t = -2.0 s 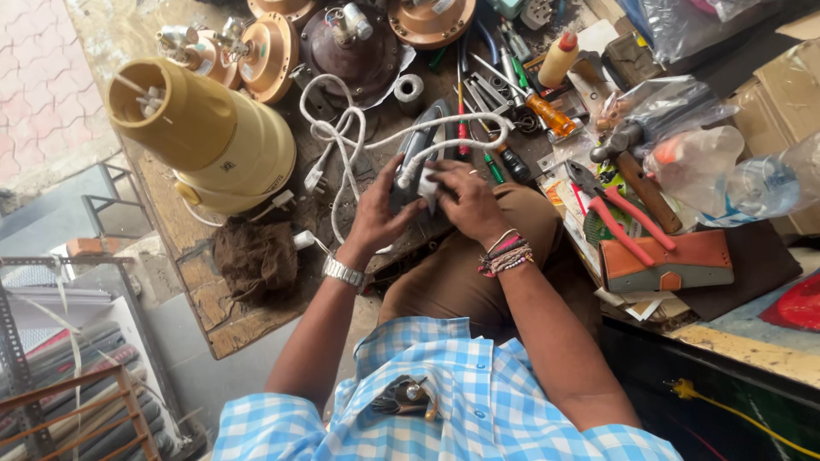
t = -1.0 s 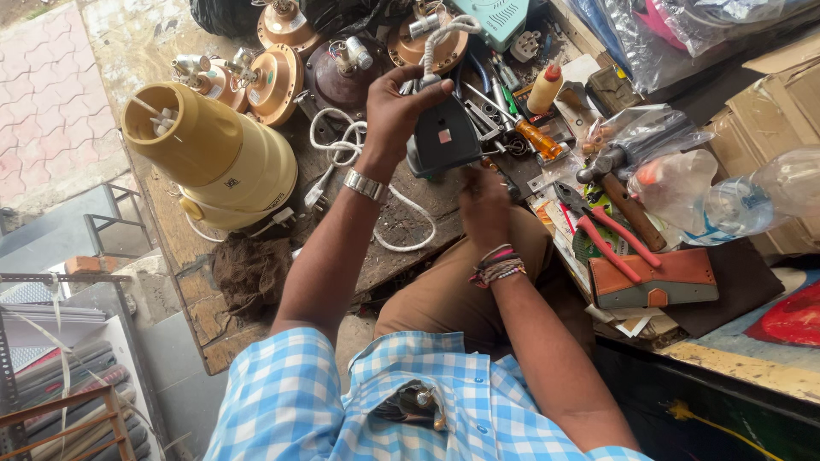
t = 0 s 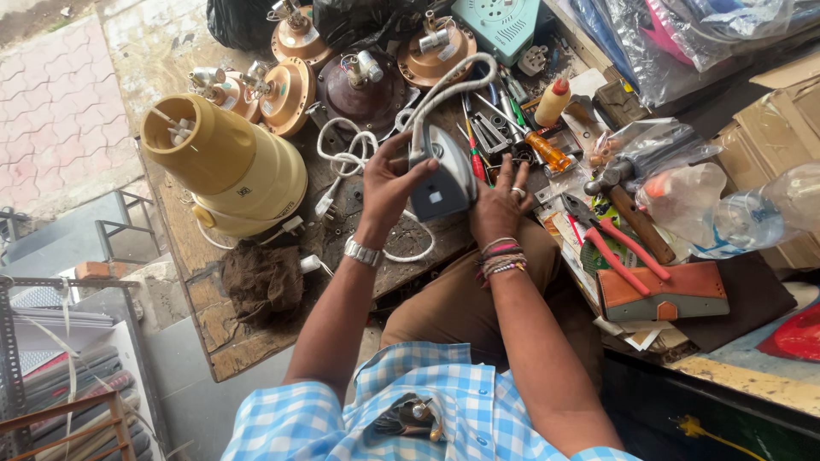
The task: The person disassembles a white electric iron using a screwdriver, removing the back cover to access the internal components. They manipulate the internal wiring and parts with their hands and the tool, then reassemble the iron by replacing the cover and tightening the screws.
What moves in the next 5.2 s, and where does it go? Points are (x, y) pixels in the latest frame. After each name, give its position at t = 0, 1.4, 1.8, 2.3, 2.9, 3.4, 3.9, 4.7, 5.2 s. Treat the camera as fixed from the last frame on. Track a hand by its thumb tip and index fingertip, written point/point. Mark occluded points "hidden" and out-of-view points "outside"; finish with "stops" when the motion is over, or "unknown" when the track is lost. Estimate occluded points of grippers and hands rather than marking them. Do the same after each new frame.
white and grey electric iron with cord: (442, 173) (454, 163) (454, 163) (452, 156) (453, 156) (450, 157) (450, 156) (448, 161) (448, 162)
small green-handled screwdriver: (494, 192) (494, 192) (486, 204) (476, 218) (476, 210) (478, 208) (477, 219) (481, 219) (475, 215)
black back cover of the iron: (437, 193) (469, 192) (470, 187) (467, 181) (467, 181) (465, 181) (467, 179) (466, 186) (464, 185)
left hand: (432, 165)/(412, 131) (476, 179)/(452, 128) (466, 195)/(447, 133) (468, 197)/(445, 130) (466, 195)/(447, 129) (466, 201)/(448, 132) (463, 201)/(448, 131) (452, 197)/(441, 163) (470, 197)/(473, 204)
right hand: (483, 185)/(471, 178) (493, 206)/(513, 197) (505, 195)/(508, 192) (475, 228)/(486, 214) (475, 213)/(469, 223) (484, 204)/(483, 209) (471, 210)/(474, 207) (471, 215)/(487, 209) (472, 220)/(485, 213)

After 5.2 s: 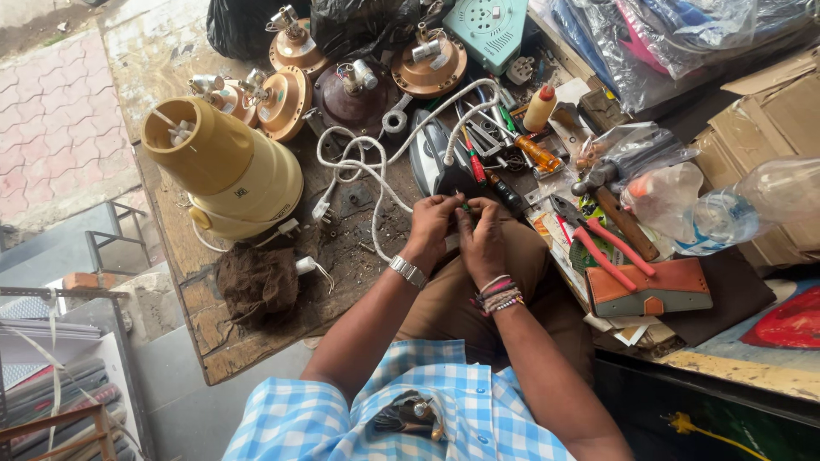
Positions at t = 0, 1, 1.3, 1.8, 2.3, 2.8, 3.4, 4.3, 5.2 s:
right hand: (461, 213)/(473, 207) (464, 224)/(480, 211) (458, 231)/(473, 221) (472, 229)/(476, 228) (471, 229)/(475, 228) (471, 227)/(473, 227) (465, 225)/(477, 219) (464, 235)/(471, 223) (477, 233)/(479, 222)

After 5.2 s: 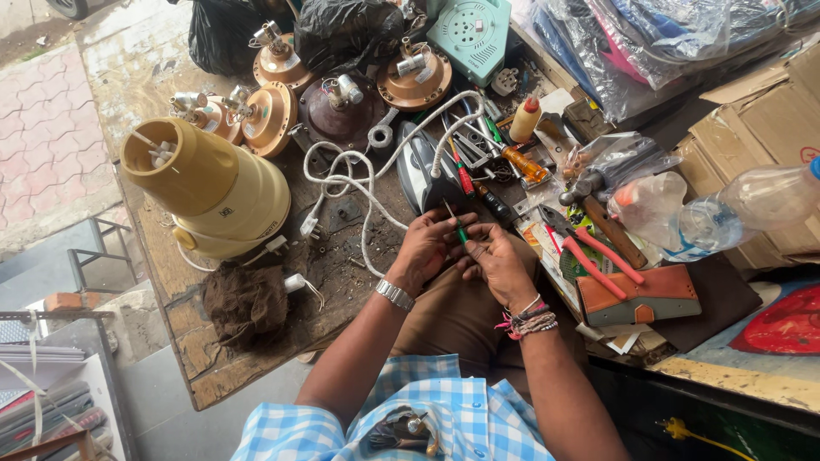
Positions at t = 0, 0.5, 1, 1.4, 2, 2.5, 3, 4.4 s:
small green-handled screwdriver: (460, 232) (458, 235) (459, 231) (459, 231) (483, 216) (485, 210) (494, 199) (481, 203)
left hand: (451, 218)/(455, 211) (448, 223)/(453, 215) (449, 218)/(454, 211) (449, 217)/(454, 208) (447, 208)/(430, 197) (448, 202)/(448, 203) (415, 211)/(410, 213) (435, 220)/(424, 211)
right hand: (470, 243)/(472, 232) (468, 247)/(471, 236) (464, 244)/(472, 230) (465, 240)/(472, 230) (486, 231)/(489, 229) (488, 224)/(492, 222) (489, 208)/(500, 203) (465, 199)/(470, 188)

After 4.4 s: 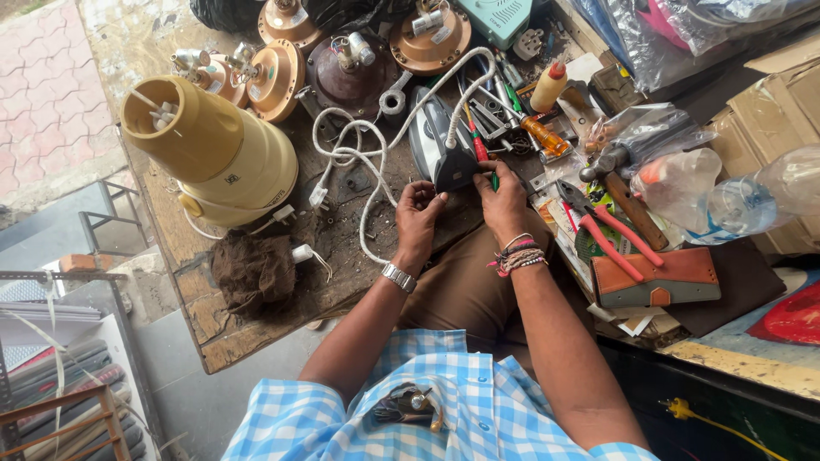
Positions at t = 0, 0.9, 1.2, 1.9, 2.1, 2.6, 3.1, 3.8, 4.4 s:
left hand: (445, 196)/(434, 186) (461, 177)/(444, 167) (451, 173)/(435, 165) (464, 169)/(437, 168) (468, 177)/(440, 173) (450, 158)/(440, 167) (454, 159)/(443, 169) (452, 159)/(439, 176) (453, 194)/(437, 191)
right hand: (477, 174)/(483, 163) (468, 184)/(484, 168) (470, 183)/(484, 169) (466, 184)/(485, 171) (465, 182)/(489, 170) (452, 181)/(471, 151) (449, 184)/(474, 157) (456, 184)/(496, 155) (485, 170)/(491, 166)

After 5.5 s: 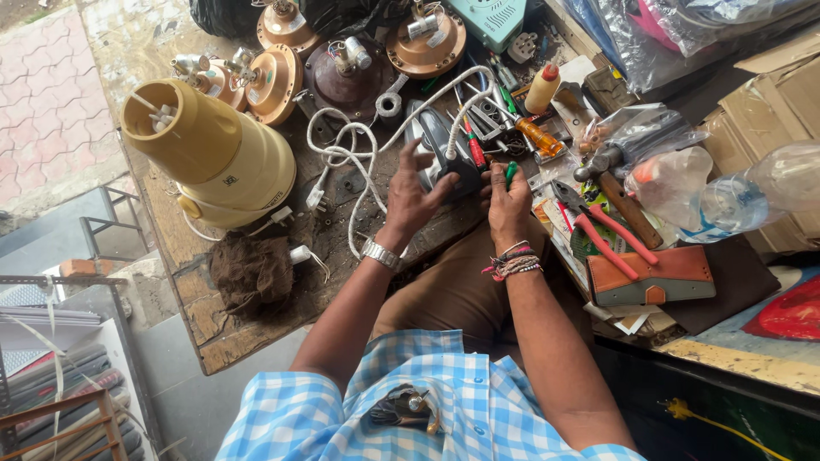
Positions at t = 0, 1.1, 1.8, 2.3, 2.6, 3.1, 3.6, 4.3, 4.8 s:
small green-handled screwdriver: (509, 173) (493, 185) (485, 188) (484, 187) (486, 169) (452, 123) (455, 120) (474, 177) (472, 181)
left hand: (453, 180)/(420, 141) (440, 176)/(456, 147) (440, 175)/(457, 147) (440, 176)/(457, 147) (439, 178)/(457, 148) (442, 173)/(461, 144) (440, 179)/(460, 141) (443, 178)/(461, 149) (440, 175)/(464, 148)
right hand: (495, 166)/(491, 169) (485, 189)/(497, 182) (477, 191)/(488, 187) (475, 190)/(486, 186) (475, 169)/(485, 163) (440, 134)/(459, 114) (443, 128)/(465, 114) (459, 178)/(461, 155) (470, 175)/(464, 163)

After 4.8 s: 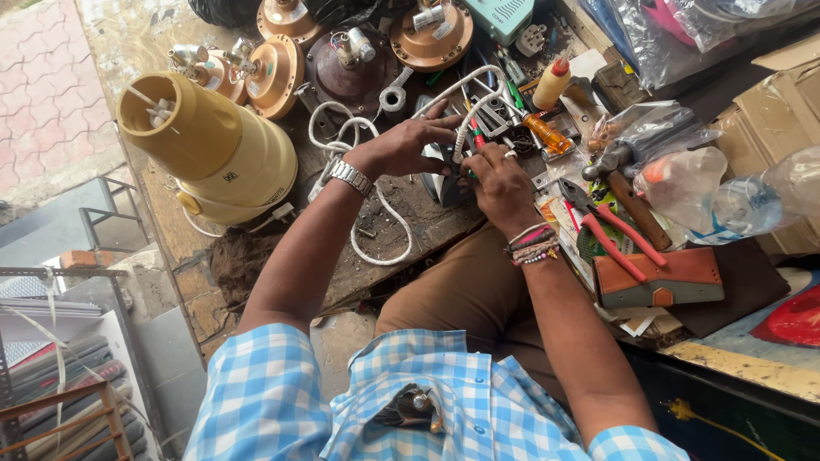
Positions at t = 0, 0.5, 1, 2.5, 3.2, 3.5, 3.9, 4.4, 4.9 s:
white and grey electric iron with cord: (443, 160) (448, 155) (449, 154) (444, 138) stops
small green-handled screwdriver: (475, 182) (491, 227) (556, 191) (481, 197) (481, 199) (481, 198) (481, 200) (476, 180) (467, 179)
black back cover of the iron: (457, 187) (477, 207) (528, 148) (485, 101) stops
left hand: (443, 176)/(467, 148) (443, 169)/(467, 124) (447, 168)/(459, 140) (456, 122)/(458, 83) (454, 123)/(442, 127) (456, 118)/(450, 127) (456, 114)/(456, 91) (457, 118)/(456, 86) (460, 116)/(462, 83)
right hand: (474, 176)/(468, 164) (497, 226)/(480, 211) (546, 165)/(547, 158) (481, 191)/(479, 181) (479, 190)/(481, 185) (478, 190)/(481, 186) (477, 195)/(480, 187) (448, 172)/(461, 145) (443, 188)/(447, 159)

